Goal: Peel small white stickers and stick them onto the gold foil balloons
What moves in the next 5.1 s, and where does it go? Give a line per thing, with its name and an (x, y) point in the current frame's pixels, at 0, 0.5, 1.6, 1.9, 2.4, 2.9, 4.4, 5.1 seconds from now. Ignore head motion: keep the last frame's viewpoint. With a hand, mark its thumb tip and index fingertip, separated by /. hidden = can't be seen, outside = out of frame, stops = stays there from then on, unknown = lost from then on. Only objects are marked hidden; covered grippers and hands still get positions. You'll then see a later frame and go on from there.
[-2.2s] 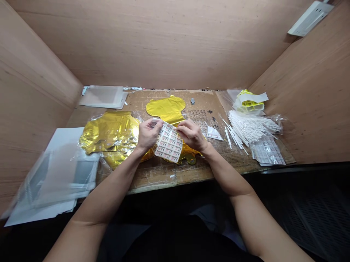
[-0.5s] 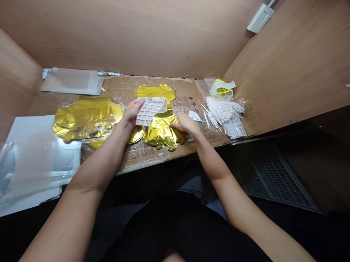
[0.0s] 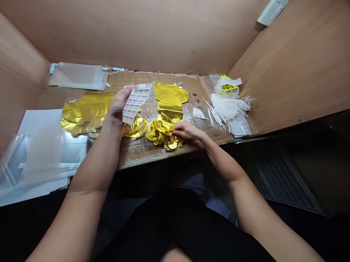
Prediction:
large sheet of white stickers: (136, 102) (153, 137) (163, 128) (163, 128) (166, 130) (168, 130) (168, 134) (166, 136)
gold foil balloon: (168, 115) (182, 92) (181, 96) stops
left hand: (130, 87)/(136, 88) (165, 119)/(164, 121) (165, 108)/(160, 112) (165, 108)/(160, 112) (166, 113)/(163, 114) (166, 112)/(162, 115) (171, 117)/(167, 118) (171, 113)/(163, 121)
right hand: (173, 133)/(178, 134) (204, 80)/(201, 83) (180, 126)/(174, 125) (178, 125)/(175, 122) (178, 125)/(177, 124) (181, 123)/(181, 123) (176, 121)/(175, 121) (174, 126)/(171, 122)

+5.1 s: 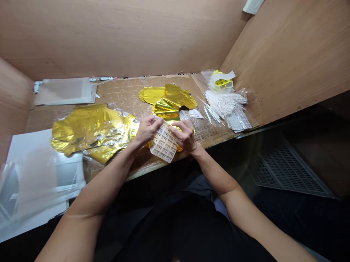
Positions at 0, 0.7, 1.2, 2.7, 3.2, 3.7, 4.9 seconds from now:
large sheet of white stickers: (164, 143) (166, 144) hidden (158, 146) (165, 134) (166, 137) hidden
gold foil balloon: (180, 144) (180, 144) (180, 144) (174, 99) stops
right hand: (172, 130)/(167, 127) (173, 130)/(167, 127) (176, 132)/(176, 132) (188, 82)/(190, 85) (178, 127)/(177, 123) (179, 127)/(178, 126) (178, 137)/(178, 138)

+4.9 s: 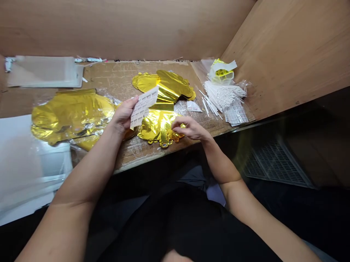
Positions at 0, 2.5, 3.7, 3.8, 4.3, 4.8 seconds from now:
large sheet of white stickers: hidden (147, 146) (107, 101) stops
small scrap of sticker sheet: (194, 106) (194, 106) (171, 105) (167, 107) (163, 113) (163, 118)
gold foil balloon: (161, 125) (164, 113) (168, 85) stops
right hand: (173, 128)/(174, 129) (162, 119)/(166, 119) (167, 110)/(168, 110) (162, 112)/(165, 114) (164, 117)/(164, 119) (168, 115)/(170, 120)

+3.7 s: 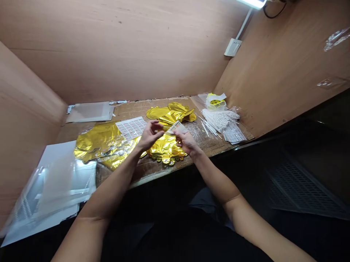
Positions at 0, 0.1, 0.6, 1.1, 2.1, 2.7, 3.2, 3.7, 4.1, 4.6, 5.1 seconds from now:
small scrap of sticker sheet: (176, 129) (173, 130) (170, 135) (170, 139) (156, 121) (163, 127) (162, 128) (161, 131) (164, 132) stops
gold foil balloon: (166, 148) (166, 148) (166, 148) (166, 148) (166, 148) (165, 143) (174, 109) (168, 114) stops
left hand: (163, 131)/(157, 123) (169, 137)/(165, 129) (172, 139)/(168, 129) (172, 141)/(169, 129) (153, 127)/(152, 123) (159, 130)/(157, 127) (160, 129)/(155, 125) (164, 131)/(160, 124) stops
right hand: (173, 133)/(173, 132) (169, 134)/(171, 136) (171, 138)/(171, 140) (174, 137)/(175, 140) (170, 147)/(176, 150) (167, 152)/(172, 152) (184, 97)/(184, 103) (164, 131)/(165, 133) (171, 128)/(171, 131) (167, 133)/(167, 136) (166, 134)/(166, 136)

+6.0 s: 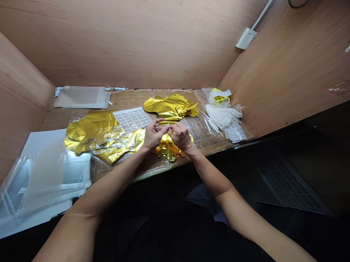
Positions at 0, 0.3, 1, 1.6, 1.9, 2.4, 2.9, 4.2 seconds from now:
large sheet of white stickers: (132, 119) (132, 119) (132, 119) (132, 119) (132, 119) (132, 119) (132, 119) (177, 187)
small scrap of sticker sheet: (166, 127) (166, 127) (170, 145) (159, 135) (157, 134) (146, 156) (149, 162) hidden
gold foil balloon: (168, 146) (168, 146) (168, 146) (168, 146) (169, 142) (170, 137) (175, 103) (173, 106)
left hand: (170, 128)/(165, 121) (170, 128)/(164, 119) (173, 139)/(174, 131) (159, 129)/(160, 124) (158, 130)/(161, 124) (157, 155)/(168, 141) (155, 158)/(166, 151) (169, 193)/(138, 177)
right hand: (170, 128)/(169, 132) (174, 124)/(175, 128) (175, 127)/(176, 127) (173, 143)/(178, 143) (170, 144)/(176, 147) (171, 136)/(178, 138) (195, 80)/(196, 82) (191, 181)/(183, 184)

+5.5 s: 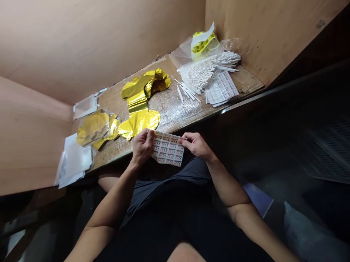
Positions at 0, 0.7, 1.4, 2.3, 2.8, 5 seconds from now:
large sheet of white stickers: (168, 148) (151, 137) (130, 139) (126, 144) (128, 148) (133, 147)
left hand: (155, 129)/(150, 141) (142, 124)/(134, 116) (122, 132)/(127, 126) (117, 138)/(124, 127) (121, 143)/(123, 133) (125, 144)/(127, 138)
right hand: (177, 141)/(180, 144) (157, 127)/(160, 129) (136, 129)/(138, 130) (135, 136)/(132, 133) (130, 138)/(127, 137) unknown

